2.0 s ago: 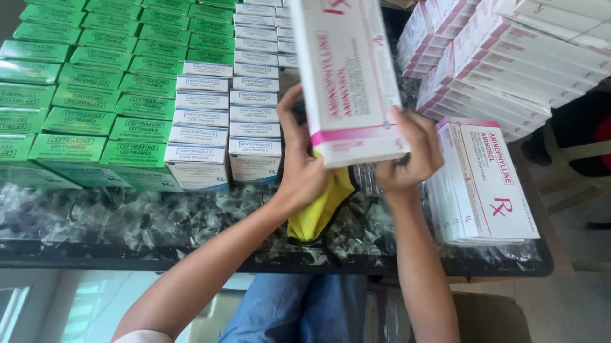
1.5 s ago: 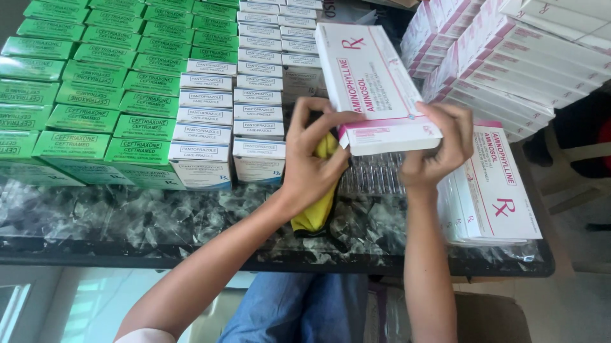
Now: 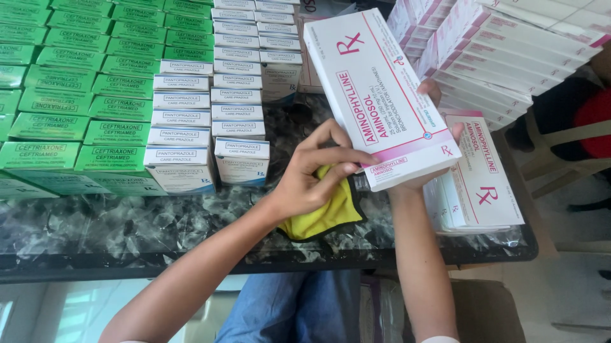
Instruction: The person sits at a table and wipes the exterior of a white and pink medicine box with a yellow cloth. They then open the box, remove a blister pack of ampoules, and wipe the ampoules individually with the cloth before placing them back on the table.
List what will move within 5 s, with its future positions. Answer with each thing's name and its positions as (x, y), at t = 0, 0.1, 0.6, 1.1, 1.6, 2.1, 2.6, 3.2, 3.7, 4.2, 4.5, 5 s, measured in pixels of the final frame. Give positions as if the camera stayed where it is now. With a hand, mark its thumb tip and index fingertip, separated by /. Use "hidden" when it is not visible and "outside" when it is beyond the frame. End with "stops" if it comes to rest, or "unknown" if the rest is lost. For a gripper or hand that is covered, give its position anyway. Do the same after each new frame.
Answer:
white and pink Aminophylline box: (380, 97) (377, 99) (394, 97) (392, 101) (371, 121) (373, 116) (374, 126) (373, 141) (371, 144) (370, 151) (365, 144) (366, 141)
clear blister pack of ampoules: (349, 172) (349, 172) (349, 172) (349, 172) (349, 172) (357, 182) (351, 191) (352, 236) (364, 245) (376, 235) (373, 222) (368, 218)
yellow cloth with black edging: (323, 205) (323, 206) (321, 201) (316, 205) (301, 206) (305, 210) (302, 209) (300, 215) (302, 219) (305, 219) (307, 217) (308, 211)
left hand: (356, 170)/(370, 162) (356, 173)/(372, 165) (362, 168)/(375, 154) (354, 165)/(372, 138) (351, 154)/(351, 151) (342, 149)/(349, 138) (345, 158)/(351, 144) (349, 170)/(348, 159) (350, 179)/(349, 171) (363, 196)/(354, 186) (361, 189)/(349, 182) (347, 182)/(344, 178)
right hand: (466, 125)/(423, 100) (459, 120)/(421, 102) (468, 128)/(438, 98) (446, 130)/(420, 100) (417, 148)/(425, 138) (347, 213)/(367, 149) (344, 219)/(366, 155) (350, 260)/(401, 220) (372, 265)/(425, 231) (368, 246)/(426, 225) (359, 228)/(417, 214) (354, 224)/(409, 208)

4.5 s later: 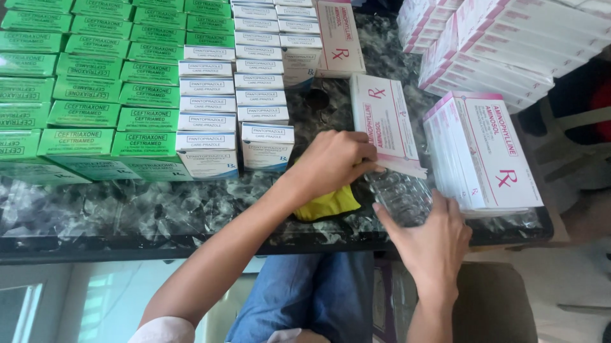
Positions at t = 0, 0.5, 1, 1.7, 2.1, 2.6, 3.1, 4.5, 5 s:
white and pink Aminophylline box: (385, 124) (384, 121) (383, 122) (366, 121) (367, 116) (387, 139) (389, 133) (396, 113) (397, 115)
clear blister pack of ampoules: (402, 198) (395, 195) (398, 198) (398, 199) (408, 205) (416, 203) hidden hidden hidden
yellow cloth with black edging: (327, 198) (326, 192) (322, 189) (314, 175) (317, 173) (318, 169) (324, 170) (340, 179) (339, 180)
left hand: (381, 169)/(368, 163) (365, 163)/(362, 160) (366, 169)/(367, 163) (365, 179)/(374, 162) (365, 174)/(369, 171) (369, 202)/(385, 187) (368, 189)/(387, 171) (367, 138)/(376, 123) (373, 144)/(379, 127)
right hand: (377, 208)/(435, 194) (371, 205)/(426, 189) (371, 206)/(429, 193) (365, 213)/(424, 177) (387, 247)/(443, 213) (371, 211)/(448, 193) (393, 184)/(447, 167) (409, 152)/(428, 147) (415, 152)/(428, 149)

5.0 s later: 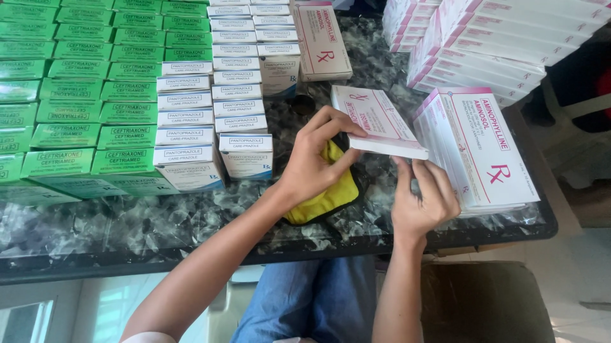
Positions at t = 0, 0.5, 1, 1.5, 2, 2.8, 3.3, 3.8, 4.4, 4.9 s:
white and pink Aminophylline box: (379, 122) (382, 122) (381, 125) (381, 129) (381, 129) (389, 125) (391, 127) (390, 125) (398, 142) (400, 148)
left hand: (356, 152)/(360, 135) (360, 158)/(363, 139) (364, 163)/(370, 130) (363, 171)/(372, 142) (361, 170)/(371, 141) (361, 150)/(375, 136) (378, 170)/(379, 144) (374, 161)/(385, 139) (377, 171)/(391, 153) (372, 171)/(394, 159)
right hand: (402, 157)/(414, 154) (407, 155)/(433, 140) (407, 156)/(417, 133) (401, 162)/(416, 140) (403, 166)/(416, 139) (438, 168)/(433, 160) (426, 162)/(432, 165) (427, 162)/(433, 157) (440, 177)/(473, 145) (439, 168)/(449, 145)

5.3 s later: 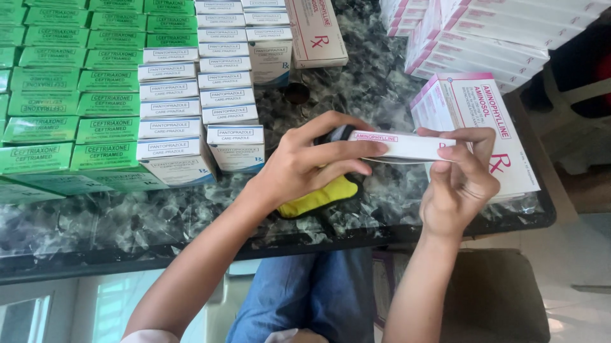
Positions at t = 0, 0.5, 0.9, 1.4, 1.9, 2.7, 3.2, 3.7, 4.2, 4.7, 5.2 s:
white and pink Aminophylline box: (401, 148) (396, 129) (399, 130) (381, 167) (376, 161) (320, 17) (311, 6) (310, 5) (307, 5) stops
yellow cloth with black edging: (318, 191) (318, 186) (315, 183) (288, 167) (292, 172) (297, 180) (300, 170) (306, 172) (305, 166) stops
white and pink Aminophylline box: (490, 136) (490, 136) (490, 136) (490, 136) (490, 136) (490, 136) (490, 136) (490, 136) (490, 136) (490, 136) (466, 129)
left hand: (367, 171)/(380, 147) (365, 154)/(375, 134) (370, 164)/(383, 138) (361, 187)/(389, 192) (351, 207)/(392, 232) (357, 221)/(372, 244) (366, 218)/(372, 223) (368, 236)/(387, 220) (375, 233)/(375, 215) (370, 217)/(377, 217) (355, 209)/(379, 215)
right hand: (437, 161)/(437, 150) (431, 141)/(439, 128) (405, 132)/(409, 131) (440, 222)/(456, 181) (435, 217)/(437, 177) (341, 54)/(350, 26) (325, 45)/(344, 22) (322, 42)/(340, 20) (323, 42)/(336, 24) (339, 35)/(362, 12) (463, 75)/(492, 58)

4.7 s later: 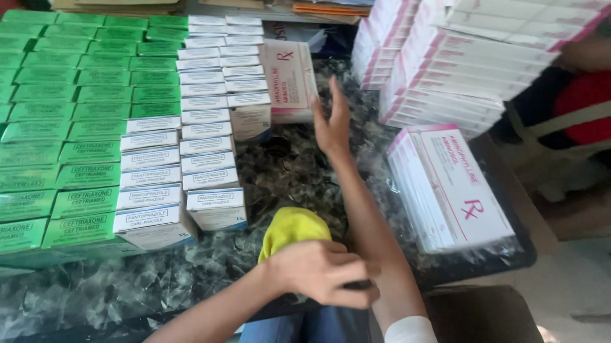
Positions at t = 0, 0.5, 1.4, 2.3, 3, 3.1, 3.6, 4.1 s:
yellow cloth with black edging: (294, 235) (290, 233) (280, 229) (299, 247) (302, 247) (302, 248) (293, 252) (287, 238)
white and pink Aminophylline box: (462, 185) (442, 179) (451, 170) (334, 180) (333, 181) (333, 181) (350, 189) (344, 196)
plastic-wrapped pack of Aminophylline boxes: (440, 192) (440, 192) (440, 192) (440, 192) (445, 187) (447, 184) (456, 182) (456, 182)
left hand: (357, 284)/(363, 287) (341, 273)/(366, 282) (343, 264)/(351, 259) (317, 187)/(324, 179) (313, 186)/(318, 181) (313, 186)/(320, 182) (324, 193)/(336, 186) (310, 200)/(309, 160)
right hand: (314, 97)/(334, 75) (430, 142)/(454, 124) (424, 185)/(445, 157) (351, 199)/(399, 159) (420, 220)/(444, 162) (430, 218)/(447, 163) (384, 195)/(373, 167) (377, 182)/(341, 166)

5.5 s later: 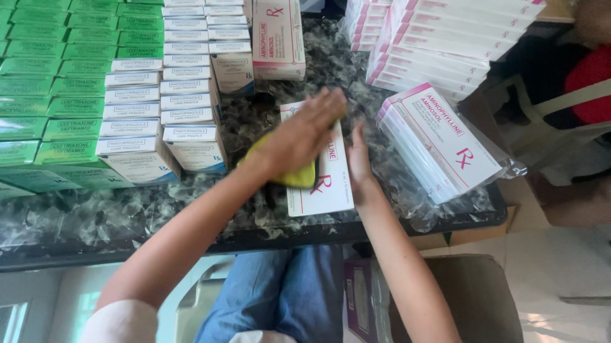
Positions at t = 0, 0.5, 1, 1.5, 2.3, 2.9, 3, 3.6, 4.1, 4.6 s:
yellow cloth with black edging: (287, 160) (292, 185) (298, 138) (290, 159) (289, 177) (282, 158) (283, 177) (288, 143) (299, 115) (307, 117)
white and pink Aminophylline box: (317, 157) (313, 152) (315, 156) (313, 155) (312, 151) (313, 155) (315, 152) (315, 154) (316, 153) (330, 140)
left hand: (336, 134)/(345, 99) (355, 163)/(360, 128) (347, 113)/(344, 108) (348, 152)/(344, 145) (341, 198)/(349, 191) (326, 124)/(325, 102) (335, 149)/(332, 117) (325, 104)/(330, 85) (329, 67)/(315, 77) (296, 70)/(313, 66)
right hand: (362, 120)/(321, 123) (366, 131)/(337, 124) (374, 125)/(321, 126) (381, 127)/(338, 119) (378, 125)/(319, 127) (377, 123)/(321, 125) (378, 124)/(322, 124) (372, 119)/(318, 120) (337, 127)/(321, 123) (353, 117)/(329, 109)

